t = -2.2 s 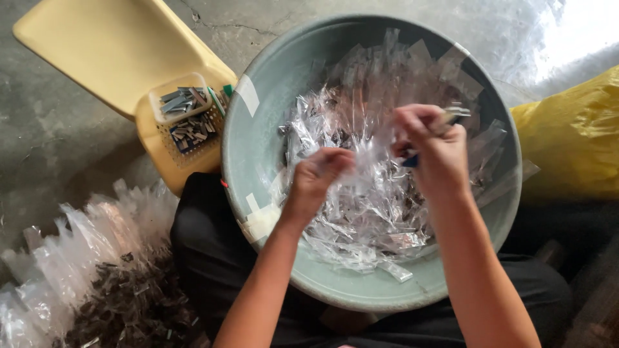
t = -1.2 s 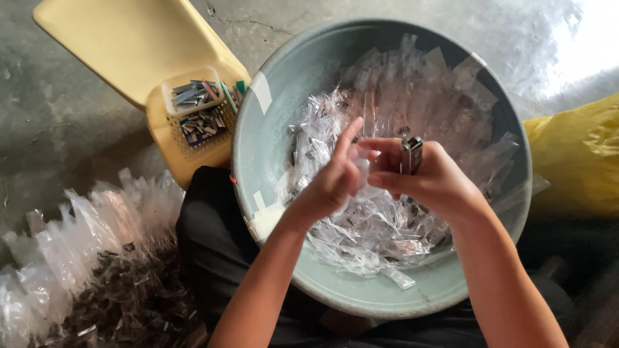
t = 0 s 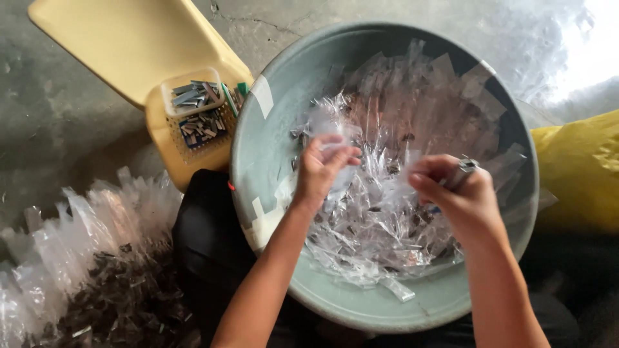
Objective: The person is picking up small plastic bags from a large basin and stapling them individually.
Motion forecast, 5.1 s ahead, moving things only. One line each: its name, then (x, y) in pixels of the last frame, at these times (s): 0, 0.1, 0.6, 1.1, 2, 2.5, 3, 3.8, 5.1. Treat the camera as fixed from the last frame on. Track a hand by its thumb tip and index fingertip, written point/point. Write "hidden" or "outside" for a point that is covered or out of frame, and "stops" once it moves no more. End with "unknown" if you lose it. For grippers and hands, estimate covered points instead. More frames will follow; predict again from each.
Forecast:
small metal and blue stapler: (458, 177) (445, 177) (441, 169) (431, 170) (411, 176) (447, 160) (406, 201) (460, 210) (470, 194)
bunch of small clear plastic bags: (399, 186) (384, 183) (380, 182) (375, 193) (370, 183) (316, 223) hidden hidden hidden
left hand: (350, 151)/(343, 143) (366, 163)/(357, 150) (387, 199)/(381, 191) (366, 216)/(369, 187) (366, 196)/(369, 206) (286, 264)/(291, 265) (74, 236)/(61, 228) (313, 140)/(298, 148) (411, 186)/(402, 167)
right hand: (414, 182)/(416, 171) (403, 184)/(406, 161) (393, 171)/(397, 160) (384, 178)/(387, 166) (406, 150)/(375, 157) (451, 129)/(441, 159) (395, 202)/(402, 201) (433, 198)/(435, 190) (432, 184)/(433, 175)

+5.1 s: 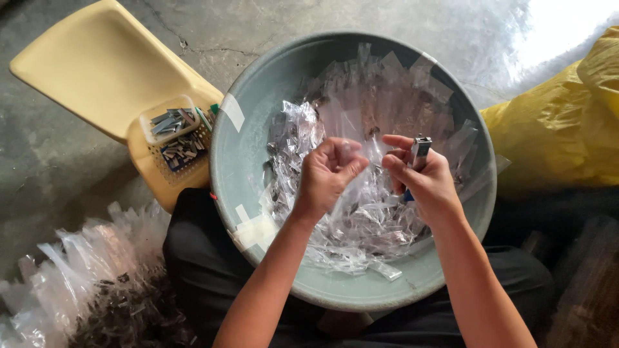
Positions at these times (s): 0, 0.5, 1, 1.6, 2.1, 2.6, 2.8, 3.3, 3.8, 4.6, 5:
small metal and blue stapler: (418, 161) (428, 149) (436, 153) (552, 154) (478, 176) (445, 162) (445, 160) (386, 173) (393, 154) (374, 173) (424, 178)
bunch of small clear plastic bags: (377, 166) (373, 161) (382, 162) (465, 153) (435, 188) (395, 180) (396, 174) (353, 176) (351, 217) (66, 285) hidden
left hand: (368, 164)/(359, 149) (372, 161)/(367, 159) (377, 162)/(373, 157) (401, 177)/(398, 161) (399, 165)/(401, 162) (398, 189)/(406, 175) (397, 184)/(406, 201) (355, 173)/(361, 194) (352, 227)/(349, 245) (80, 293)/(53, 297) (282, 135)/(267, 124)
right hand: (385, 159)/(385, 152) (391, 150)/(391, 135) (399, 164)/(397, 141) (500, 143)/(510, 138) (447, 176)/(445, 154) (408, 164)/(411, 163) (405, 165)/(408, 159) (371, 151)/(364, 143) (385, 126)/(383, 153) (368, 180)/(376, 174) (403, 185)/(402, 179)

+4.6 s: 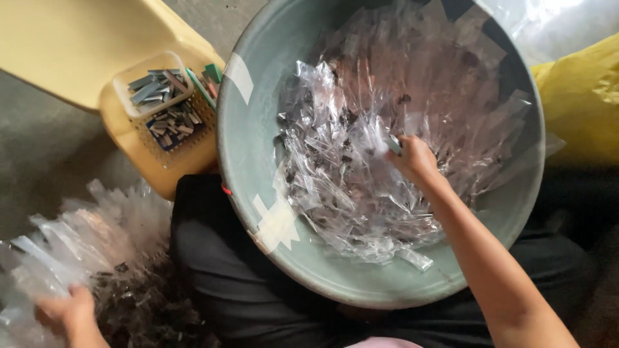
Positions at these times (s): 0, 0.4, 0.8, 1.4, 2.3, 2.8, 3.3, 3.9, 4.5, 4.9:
small metal and blue stapler: (396, 147) (461, 159) (491, 171) (564, 188) (463, 152) (447, 172) (471, 144) (475, 157) (479, 141) (480, 141)
bunch of small clear plastic bags: hidden (421, 169) (448, 175) (489, 160) (423, 156) (408, 163) (421, 154) (408, 152) (412, 158) (414, 154)
left hand: (71, 283)/(41, 290) (294, 103)/(274, 89) (339, 111)/(334, 116) (385, 123)/(382, 120) (405, 167)/(414, 137) (406, 164)/(411, 134) (404, 170)/(408, 146) (402, 164)/(396, 138) (398, 162)/(402, 156) (387, 167)/(401, 140)
right hand: (389, 155)/(398, 148) (436, 165)/(434, 159) (461, 173)/(465, 161) (504, 165)/(513, 164) (445, 135)/(422, 124) (432, 151)/(410, 140) (449, 126)/(444, 124) (433, 162)/(429, 128) (434, 146)/(431, 124) (442, 153)/(426, 122)

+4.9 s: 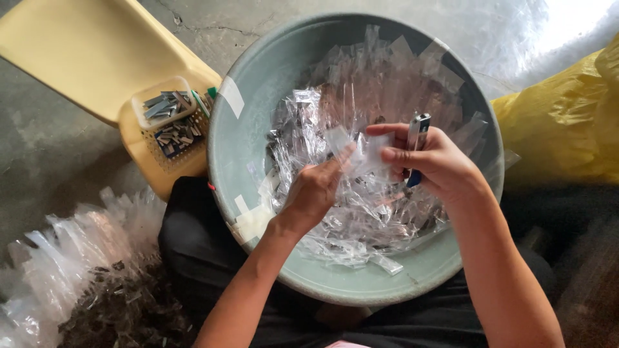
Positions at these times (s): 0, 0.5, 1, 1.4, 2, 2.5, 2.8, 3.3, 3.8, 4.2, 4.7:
small metal and blue stapler: (416, 147) (418, 146) (409, 147) (378, 162) (389, 141) (300, 204) (316, 204) (407, 194) (522, 190) (523, 183) (493, 178)
bunch of small clear plastic bags: (366, 159) (371, 167) (357, 171) (343, 168) (269, 204) (31, 313) hidden hidden hidden hidden hidden
bunch of small clear plastic bags: hidden hidden hidden hidden hidden hidden hidden (361, 203) (464, 182) (461, 184) (443, 182)
left hand: (345, 172)/(356, 149) (341, 189)/(365, 158) (362, 177)/(370, 199) (343, 167)/(353, 186) (242, 239)/(252, 243) (53, 316)/(31, 326) (103, 318)/(96, 318) (352, 222)/(347, 210) (337, 145)/(334, 133) (347, 116)/(344, 117) (392, 128)/(388, 121)
right hand: (383, 156)/(375, 133) (383, 155)/(383, 145) (369, 158)/(379, 151) (363, 140)/(346, 137) (373, 116)/(375, 136) (287, 219)/(294, 209) (302, 214)/(307, 221) (374, 197)/(375, 190) (492, 173)/(486, 172) (494, 169)/(492, 167) (463, 170)/(462, 167)

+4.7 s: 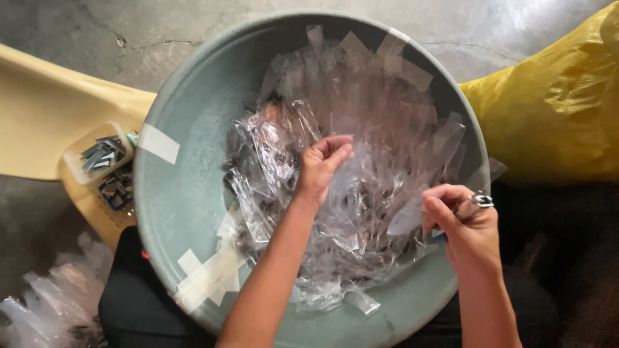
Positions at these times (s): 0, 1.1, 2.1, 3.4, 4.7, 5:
small metal and blue stapler: (466, 211) (382, 212) (379, 209) (317, 219) hidden (437, 176)
bunch of small clear plastic bags: (408, 217) (329, 226) (334, 223) (277, 259) outside hidden
left hand: (351, 147)/(347, 138) (340, 254)/(349, 233) (290, 176)/(297, 174) (267, 258)/(293, 259) outside (47, 270)/(18, 264)
right hand: (430, 202)/(430, 197) (339, 218)/(342, 206) (340, 212)/(343, 192) (287, 202)/(287, 183) (355, 180)/(359, 171) (414, 178)/(418, 175)

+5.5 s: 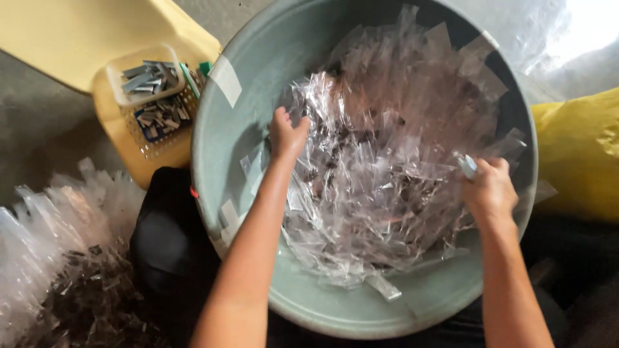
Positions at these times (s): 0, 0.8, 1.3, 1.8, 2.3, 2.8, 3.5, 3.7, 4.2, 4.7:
small metal and blue stapler: (468, 166) (503, 199) (463, 180) (506, 187) (551, 200) (506, 182) (454, 174) (449, 172) (448, 189) (465, 179)
bunch of small clear plastic bags: hidden (426, 186) (402, 157) (425, 202) (427, 180) (412, 186) (387, 195) (386, 205) (381, 205) (380, 201)
left hand: (307, 118)/(284, 110) (358, 145)/(366, 132) (379, 198)/(398, 174) (373, 228)/(394, 192) (322, 142)/(320, 132) (307, 124)/(304, 125) (368, 203)/(384, 170) (360, 215)/(384, 198) (346, 198)/(370, 186) (345, 205)/(368, 186)
right hand: (458, 178)/(468, 170) (447, 185)/(449, 172) (414, 171)/(417, 154) (460, 183)/(447, 163) (476, 193)/(485, 186) (453, 178)/(460, 178) (414, 174)/(403, 144) (411, 169)/(404, 153) (400, 205)/(391, 155) (411, 179)/(415, 166)

